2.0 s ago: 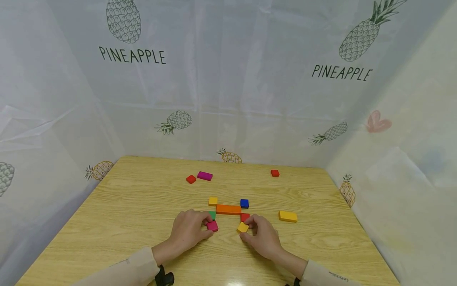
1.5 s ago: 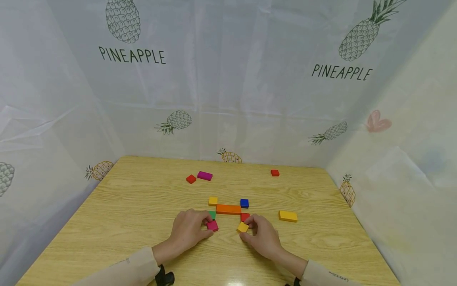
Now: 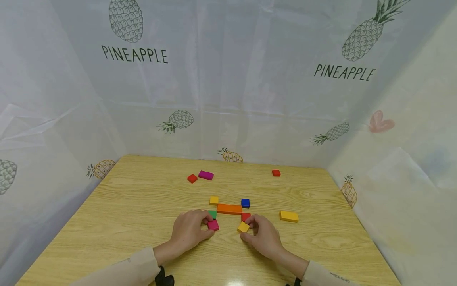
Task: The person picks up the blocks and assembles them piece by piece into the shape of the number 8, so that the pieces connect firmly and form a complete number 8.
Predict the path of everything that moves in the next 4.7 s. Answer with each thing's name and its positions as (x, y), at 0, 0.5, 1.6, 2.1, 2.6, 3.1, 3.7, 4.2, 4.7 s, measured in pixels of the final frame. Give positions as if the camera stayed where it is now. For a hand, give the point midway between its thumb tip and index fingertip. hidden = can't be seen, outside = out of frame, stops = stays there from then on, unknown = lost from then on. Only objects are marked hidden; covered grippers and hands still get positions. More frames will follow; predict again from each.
yellow rectangular block: (289, 216) (289, 216) (289, 216) (289, 216) (289, 216) (289, 216) (287, 215) (271, 213) (251, 220)
right hand: (244, 234) (244, 234) (261, 227) (291, 214) (294, 217) (291, 219) (288, 217) (272, 218) (251, 225)

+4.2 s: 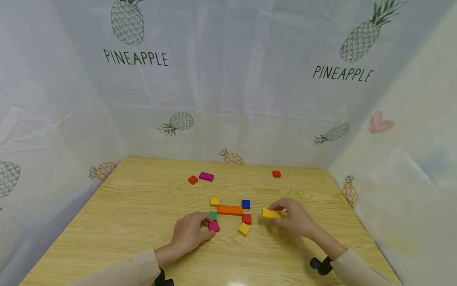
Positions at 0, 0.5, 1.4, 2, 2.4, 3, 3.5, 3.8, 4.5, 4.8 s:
yellow rectangular block: (271, 214) (251, 220) (231, 231) stops
right hand: (272, 218) (251, 225) (229, 235) (227, 237) stops

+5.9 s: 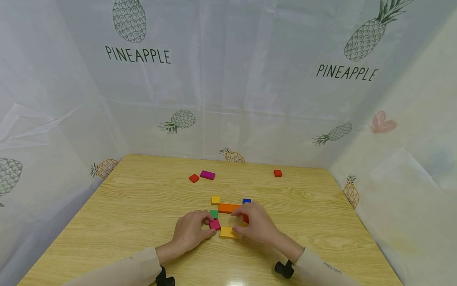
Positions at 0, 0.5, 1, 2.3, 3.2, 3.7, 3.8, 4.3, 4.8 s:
small red square block: (278, 173) (278, 173) (278, 173) (277, 173) (273, 175) (259, 181) (254, 183) (244, 192) (243, 193)
right hand: (234, 227) (255, 202) (275, 186) (279, 173) (276, 177) (261, 182) (258, 184) (246, 192) (245, 194)

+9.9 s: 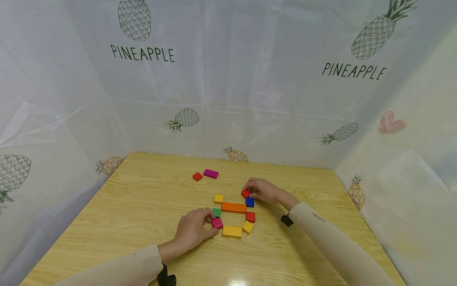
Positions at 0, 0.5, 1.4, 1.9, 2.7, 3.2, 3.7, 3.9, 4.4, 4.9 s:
small red square block: (197, 176) (197, 176) (197, 176) (197, 176) (198, 175) (209, 178) (221, 186) (223, 187) stops
left hand: (216, 231) (216, 227) (202, 176) (198, 176) (197, 179) (209, 182) (221, 189) (223, 191) stops

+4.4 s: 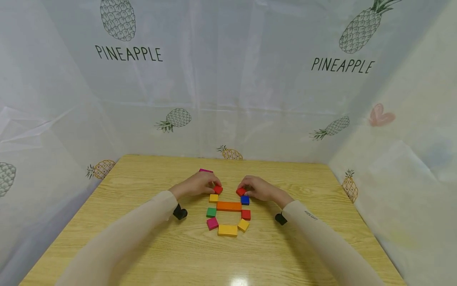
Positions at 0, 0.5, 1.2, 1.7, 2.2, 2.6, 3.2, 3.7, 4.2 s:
left hand: (218, 193) (219, 193) (218, 192) (218, 193) (218, 193) (218, 193) (218, 191) (212, 178) (207, 174)

